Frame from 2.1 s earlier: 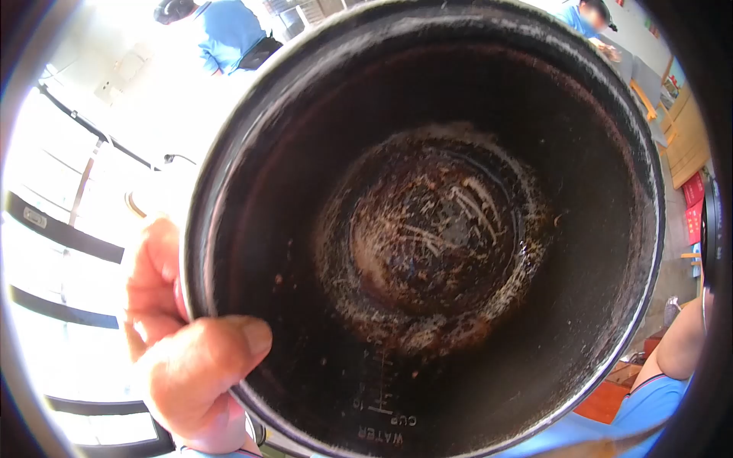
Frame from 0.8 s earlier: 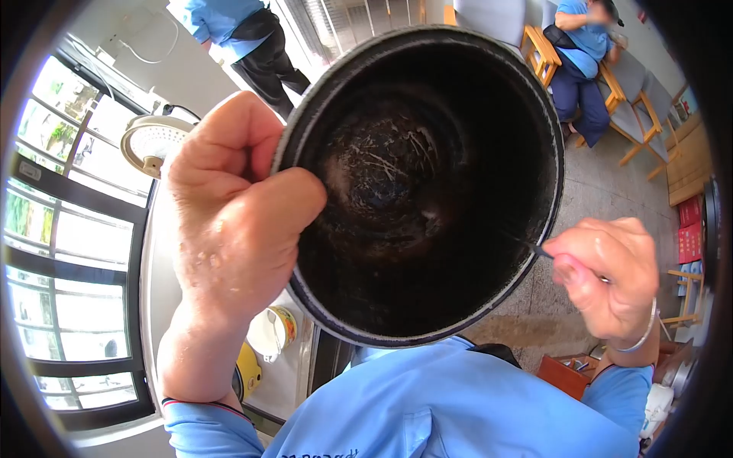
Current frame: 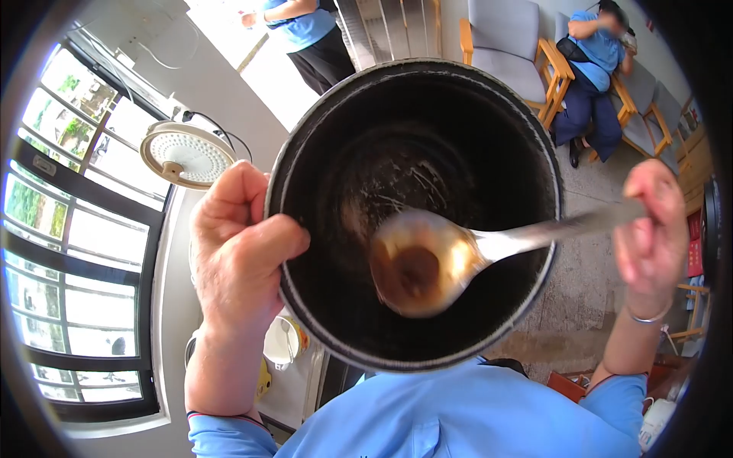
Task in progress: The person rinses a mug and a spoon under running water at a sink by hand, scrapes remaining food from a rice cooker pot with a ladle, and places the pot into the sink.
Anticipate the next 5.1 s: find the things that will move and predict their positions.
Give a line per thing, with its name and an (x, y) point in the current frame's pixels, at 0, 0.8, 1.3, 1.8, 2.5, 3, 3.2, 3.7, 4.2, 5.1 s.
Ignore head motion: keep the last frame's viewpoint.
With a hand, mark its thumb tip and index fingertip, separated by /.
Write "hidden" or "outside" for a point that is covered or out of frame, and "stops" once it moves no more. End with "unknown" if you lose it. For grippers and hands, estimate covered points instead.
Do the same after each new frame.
black rice cooker inner pot: (412, 213) (502, 214) (523, 218) (516, 207) (475, 166) (464, 158) (442, 167) (430, 171) (454, 178) (415, 214)
metal ladle: (504, 243) (566, 212) (606, 189) (604, 192) (516, 162) (497, 164) (497, 195) (496, 192) (469, 211) (426, 240)
left hand: (301, 233)/(271, 221) (315, 244)/(249, 229) (381, 223)/(375, 180) (374, 214)/(338, 197) (361, 192)/(345, 179) (344, 176)/(327, 169) (320, 173)/(298, 173) (308, 172)/(285, 173) (339, 172)/(307, 175) (338, 195)/(316, 200)

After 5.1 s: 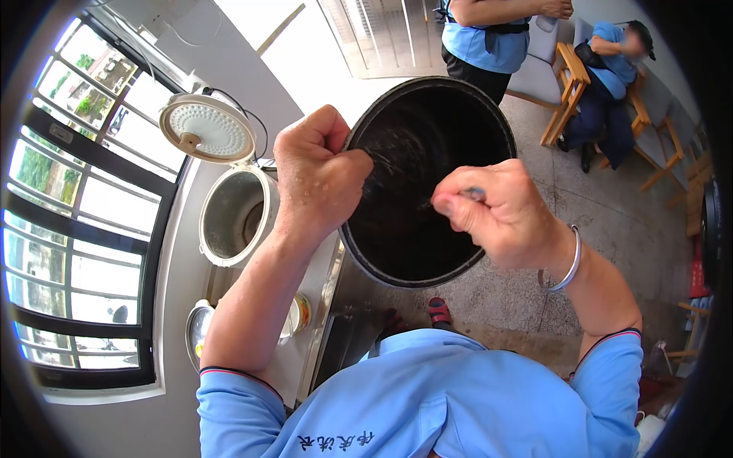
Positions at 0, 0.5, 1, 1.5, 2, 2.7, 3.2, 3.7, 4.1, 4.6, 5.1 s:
black rice cooker inner pot: (421, 181) (417, 185) (421, 190) (410, 169) (408, 165) (442, 205) (511, 218) (547, 222) (535, 214) (513, 200) (376, 299)
metal ladle: (431, 204) (475, 180) (443, 184) (469, 157) (434, 165) (614, 284) (647, 269) (676, 253) (662, 252) (607, 222) (514, 187)
left hand: (351, 159)/(331, 161) (345, 166)/(325, 167) (352, 182)/(334, 180) (328, 167)/(308, 168) (328, 165)/(309, 167) (321, 219)/(298, 208) (366, 253)/(341, 228) (425, 251)/(381, 236) (427, 249)/(385, 238) (392, 276)/(338, 275) (281, 348)/(246, 350)
right hand: (448, 203)/(448, 209) (507, 156)/(497, 168) (473, 158)/(462, 167) (503, 135)/(494, 151) (467, 139)/(455, 150) unknown

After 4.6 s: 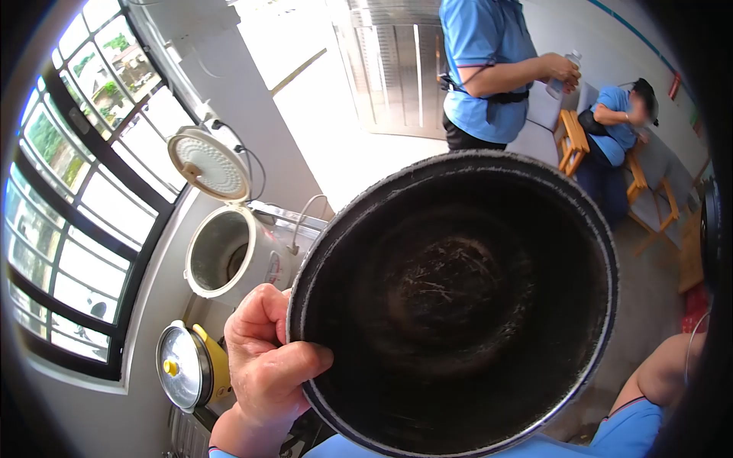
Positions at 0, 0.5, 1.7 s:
black rice cooker inner pot: (451, 300) (314, 366) outside
metal ladle: (550, 326) (451, 290) outside
left hand: (326, 351)/(279, 343) (233, 386)/(204, 381) unknown

